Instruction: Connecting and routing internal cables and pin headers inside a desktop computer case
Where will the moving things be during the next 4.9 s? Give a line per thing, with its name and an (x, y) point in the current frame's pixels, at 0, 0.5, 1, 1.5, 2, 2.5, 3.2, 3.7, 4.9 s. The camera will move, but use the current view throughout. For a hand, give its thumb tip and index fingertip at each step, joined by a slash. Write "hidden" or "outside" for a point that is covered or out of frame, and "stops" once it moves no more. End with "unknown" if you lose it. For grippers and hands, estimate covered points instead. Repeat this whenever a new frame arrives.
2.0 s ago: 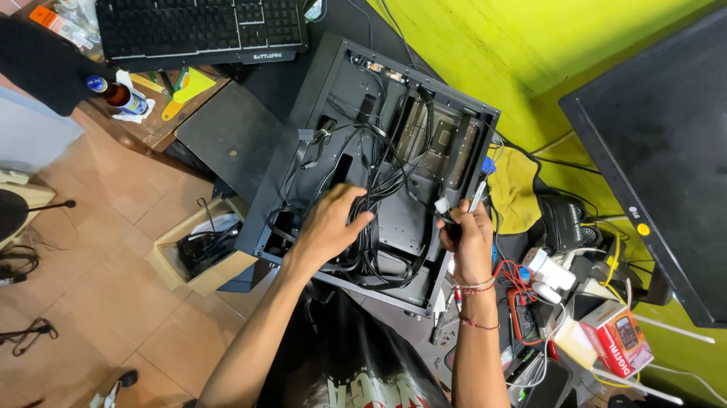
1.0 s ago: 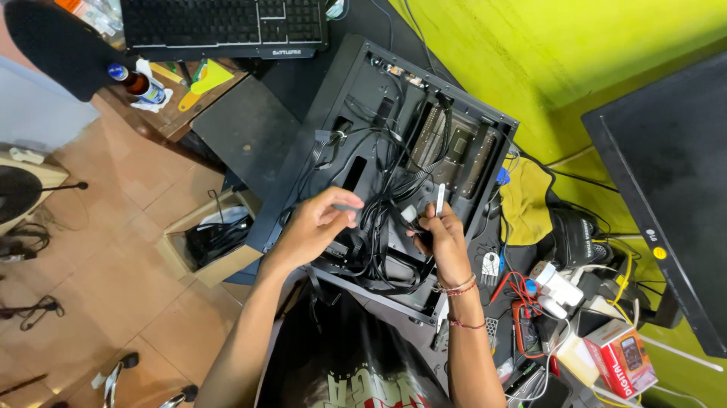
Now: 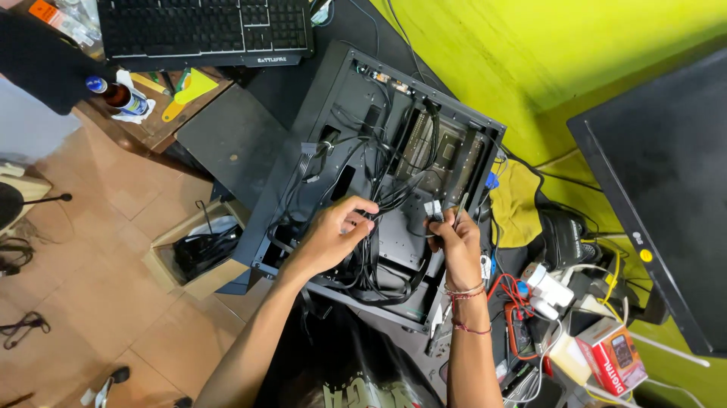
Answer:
metal tweezers: (458, 215) (460, 193) (437, 200) (433, 220) (444, 214) (452, 182) (430, 192) (455, 208) hidden
short black adapter cable with white connector: (434, 214) (437, 190) (413, 201) (408, 220) (420, 215) (418, 197) (402, 199) (406, 190) (388, 182)
bundle of black power cables: (369, 229) (375, 209) (373, 217) (375, 239) stops
black cable with black connector: (335, 172) (335, 172) (335, 172) (335, 172) (337, 179) (345, 183) (349, 160) stops
left hand: (369, 224)/(376, 208) (368, 196)/(382, 174) (373, 209)/(374, 188) (297, 195)/(300, 179) (328, 188)/(336, 178) (335, 190)/(350, 173) (404, 207)/(403, 177) (402, 190)/(397, 166) (403, 203)/(388, 159)
right hand: (434, 226)/(447, 224) (438, 202)/(452, 201) (415, 212)/(430, 209) (408, 231)/(426, 231) (421, 229)/(437, 226) (428, 207)/(440, 198) (412, 215)/(421, 208) (459, 194)/(447, 204) (429, 227)/(420, 220)

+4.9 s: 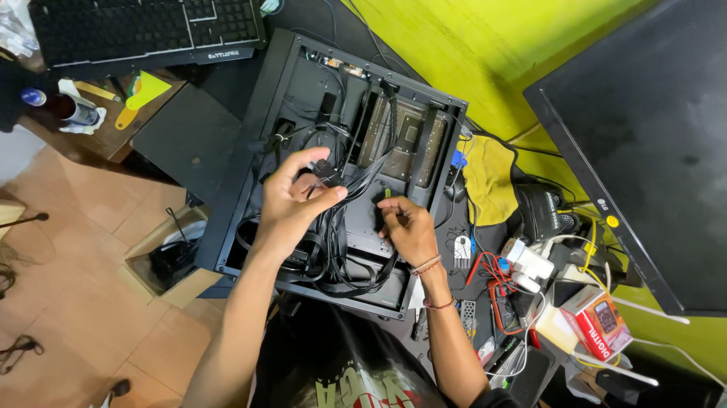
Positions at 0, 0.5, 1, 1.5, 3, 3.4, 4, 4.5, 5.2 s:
metal tweezers: hidden hidden hidden hidden (498, 143) (500, 135) (495, 139) (494, 151) (492, 157)
short black adapter cable with white connector: (326, 173) (333, 179) (381, 181) (422, 159) (430, 142) (434, 137) (422, 150) stops
left hand: (343, 194)/(324, 150) (351, 196)/(341, 163) (403, 194)/(393, 171) (437, 168)/(435, 149) (438, 138)/(444, 129) (443, 130)/(447, 118) (433, 125)/(436, 125) stops
right hand: (388, 215)/(378, 209) (413, 210)/(406, 199) (442, 200)/(439, 187) (451, 177)/(454, 173) (495, 142)/(497, 138) (489, 137)/(494, 130) (490, 137)/(493, 136) (480, 141)/(486, 146) (478, 142)/(485, 148)

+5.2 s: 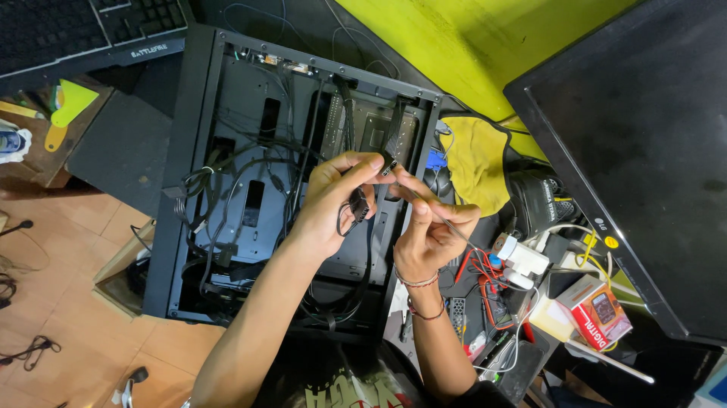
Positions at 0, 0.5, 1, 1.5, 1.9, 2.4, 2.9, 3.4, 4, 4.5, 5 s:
left hand: (378, 163)/(382, 162) (377, 164)/(383, 166) (374, 165)/(382, 167) (372, 170)/(381, 171) (370, 168)/(374, 164) (382, 162)/(383, 158) (381, 161)/(382, 158) (382, 163)/(379, 156) (377, 159)/(370, 150) (372, 164)/(370, 157) (375, 161)/(373, 156)
right hand: (424, 202)/(434, 208) (422, 203)/(433, 209) (420, 204)/(432, 210) (413, 205)/(424, 211) (407, 197)/(417, 204) (435, 196)/(444, 205) (435, 194)/(442, 204) (434, 193)/(442, 203) (425, 191)/(433, 200) stops

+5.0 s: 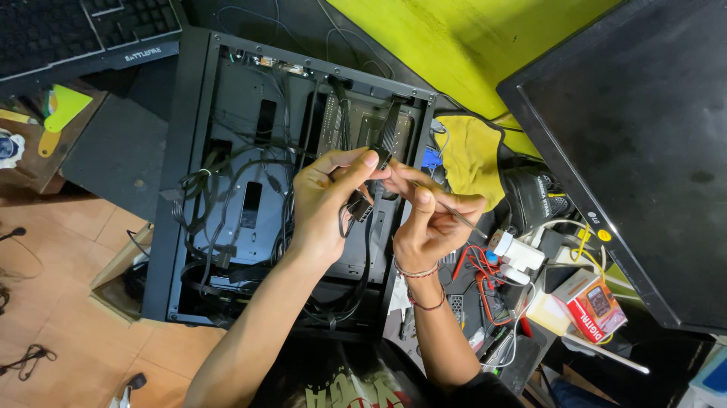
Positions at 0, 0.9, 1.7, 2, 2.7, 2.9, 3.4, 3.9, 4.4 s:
short black adapter cable with white connector: (360, 202) (360, 201) (352, 203) (347, 201) (356, 190) (368, 186) stops
left hand: (374, 159)/(372, 155) (381, 162)/(374, 152) (366, 164)/(361, 143) (359, 171)/(355, 150) (354, 177)/(356, 159) (343, 167)/(342, 147) (355, 166)/(349, 152) (353, 159)/(347, 150) (354, 166)/(357, 163)
right hand: (426, 188)/(434, 197) (423, 183)/(431, 191) (364, 197)/(366, 198) (358, 203)/(353, 190) (383, 182)/(383, 183) (382, 188)/(382, 185) (372, 191)/(371, 186) (372, 189)/(370, 184) (379, 180)/(358, 203)

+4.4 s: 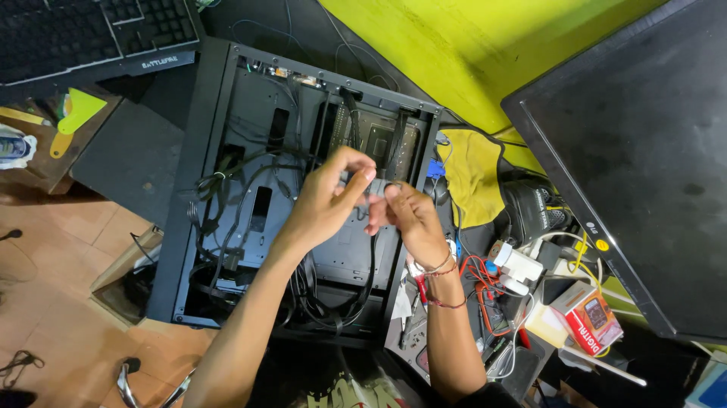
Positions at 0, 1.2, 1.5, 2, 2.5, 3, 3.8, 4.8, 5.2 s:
short black adapter cable with white connector: (376, 188) (370, 191) (364, 194) (313, 201) (304, 220) (294, 215) (291, 213) (298, 219) (282, 215)
bundle of black power cables: (304, 271) (304, 271) (304, 271) (304, 271) (290, 249) (287, 265) stops
black cable with black connector: (241, 198) (241, 198) (241, 198) (241, 198) (241, 198) (241, 198) (235, 223) (262, 210) (269, 212)
left hand: (367, 171)/(370, 169) (359, 177)/(365, 189) (355, 184)/(360, 191) (302, 209)/(290, 166) (302, 253)/(289, 251) (265, 279)/(263, 244) (202, 252)/(171, 213) (242, 204)/(238, 181) (248, 191)/(245, 172)
right hand: (390, 185)/(370, 207) (383, 187)/(372, 210) (372, 192)/(361, 212) (329, 197)/(328, 200) (321, 203)/(327, 218) (314, 205)/(313, 212) (310, 206)/(309, 208) (311, 206)/(304, 207) (296, 205)/(301, 205)

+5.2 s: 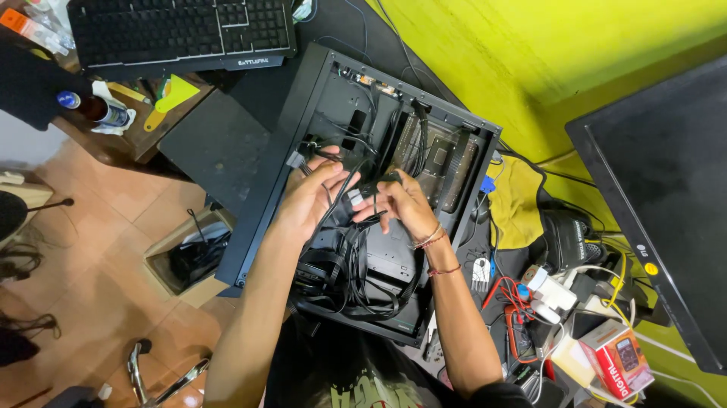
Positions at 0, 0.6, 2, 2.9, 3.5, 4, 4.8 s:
short black adapter cable with white connector: (363, 193) (371, 196) (369, 182) (383, 210) (384, 214) (364, 190) (374, 190)
left hand: (343, 165)/(340, 150) (341, 162)/(338, 150) (336, 173)/(332, 167) (335, 173)/(330, 166) (326, 165)/(323, 157) (336, 168)/(332, 159) (333, 177)/(327, 176)
right hand: (378, 185)/(381, 186) (382, 186)/(384, 188) (389, 180)/(379, 186) (396, 192)/(405, 207) (400, 202)/(378, 220) (381, 187)/(355, 172) (388, 183)/(380, 175)

